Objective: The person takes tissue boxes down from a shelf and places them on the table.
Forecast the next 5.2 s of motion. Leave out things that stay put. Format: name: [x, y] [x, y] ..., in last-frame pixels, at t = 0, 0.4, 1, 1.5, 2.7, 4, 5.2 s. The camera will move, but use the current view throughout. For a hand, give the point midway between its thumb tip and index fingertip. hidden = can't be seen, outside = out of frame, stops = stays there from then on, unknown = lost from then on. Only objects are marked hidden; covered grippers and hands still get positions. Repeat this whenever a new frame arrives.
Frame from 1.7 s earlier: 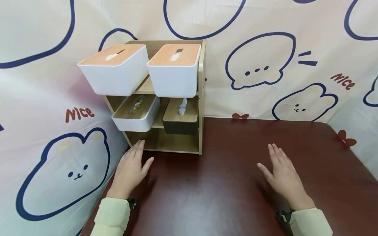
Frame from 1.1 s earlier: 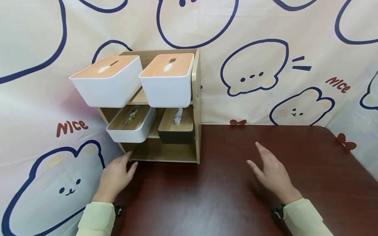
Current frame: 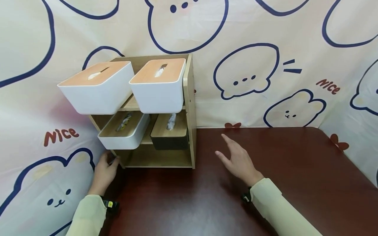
wooden three-tier shelf: [148, 117] [148, 117] [148, 117] [147, 117] [148, 117] [154, 117] [164, 117]
large white tissue box with wooden lid: [159, 86] [159, 86] [159, 86] [159, 86] [159, 86] [167, 86] [182, 86]
left hand: [111, 153] [112, 152] [114, 151] [115, 151] [118, 154] [122, 155] [131, 157]
right hand: [215, 145] [204, 142] [192, 139] [186, 139] [187, 139] [193, 140] [203, 141]

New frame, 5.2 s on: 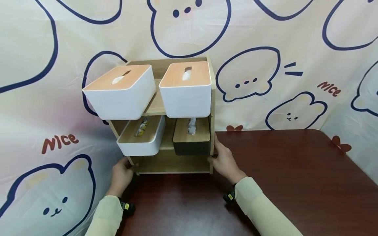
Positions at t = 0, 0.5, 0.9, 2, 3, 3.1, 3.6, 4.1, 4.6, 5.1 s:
wooden three-tier shelf: [167, 121] [172, 120] [176, 120] [187, 119] [200, 118] [202, 118] [208, 118] [213, 117] [217, 116] [221, 116]
large white tissue box with wooden lid: [186, 90] [192, 89] [196, 89] [212, 89] [231, 88] [233, 87] [243, 87] [250, 86] [256, 85] [261, 85]
left hand: [133, 162] [136, 161] [139, 160] [149, 161] [160, 159] [161, 159] [167, 157] [172, 157] [175, 156] [178, 155]
right hand: [207, 145] [211, 144] [214, 144] [224, 145] [236, 145] [238, 145] [244, 147] [249, 147] [254, 147] [257, 147]

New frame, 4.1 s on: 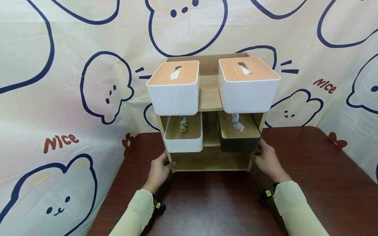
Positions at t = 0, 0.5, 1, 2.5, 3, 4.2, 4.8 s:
wooden three-tier shelf: [211, 115] [216, 114] [220, 114] [226, 112] stops
large white tissue box with wooden lid: [247, 84] [254, 83] [258, 83] [267, 82] stops
left hand: [171, 155] [175, 155] [178, 154] [183, 152] stops
right hand: [248, 144] [252, 144] [255, 144] [263, 143] stops

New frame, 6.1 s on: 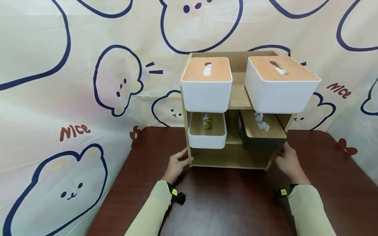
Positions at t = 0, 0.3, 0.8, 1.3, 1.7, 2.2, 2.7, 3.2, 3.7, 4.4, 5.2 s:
right hand: [269, 146] [270, 145] [269, 143] [281, 143] [282, 136] [288, 127] [290, 119] [296, 105] [300, 92] [296, 89] [293, 92]

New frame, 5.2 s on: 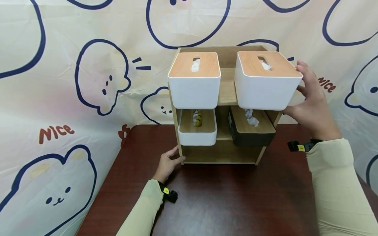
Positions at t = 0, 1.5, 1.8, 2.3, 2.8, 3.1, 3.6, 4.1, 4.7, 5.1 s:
large white tissue box with wooden lid: [266, 80] [255, 83] [252, 84] [251, 84] [253, 83] [256, 82] [259, 83] [270, 84] [279, 86] [284, 90]
right hand: [281, 87] [269, 93] [266, 95] [264, 97] [265, 100] [266, 100] [266, 103] [267, 109] [272, 114] [276, 117]

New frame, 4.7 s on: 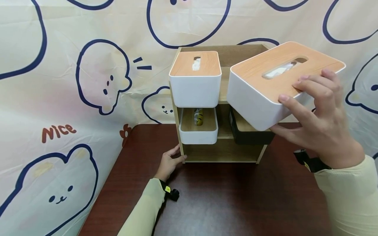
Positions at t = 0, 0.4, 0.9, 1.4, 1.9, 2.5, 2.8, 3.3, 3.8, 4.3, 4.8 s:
large white tissue box with wooden lid: [280, 84] [285, 88] [292, 88] [303, 92] [310, 96] [314, 100] [316, 103] [321, 105] [323, 107] [327, 107] [328, 110]
right hand: [273, 111] [277, 114] [287, 117] [291, 122] [293, 123] [292, 125] [293, 126] [298, 128] [299, 131] [302, 130] [305, 130]

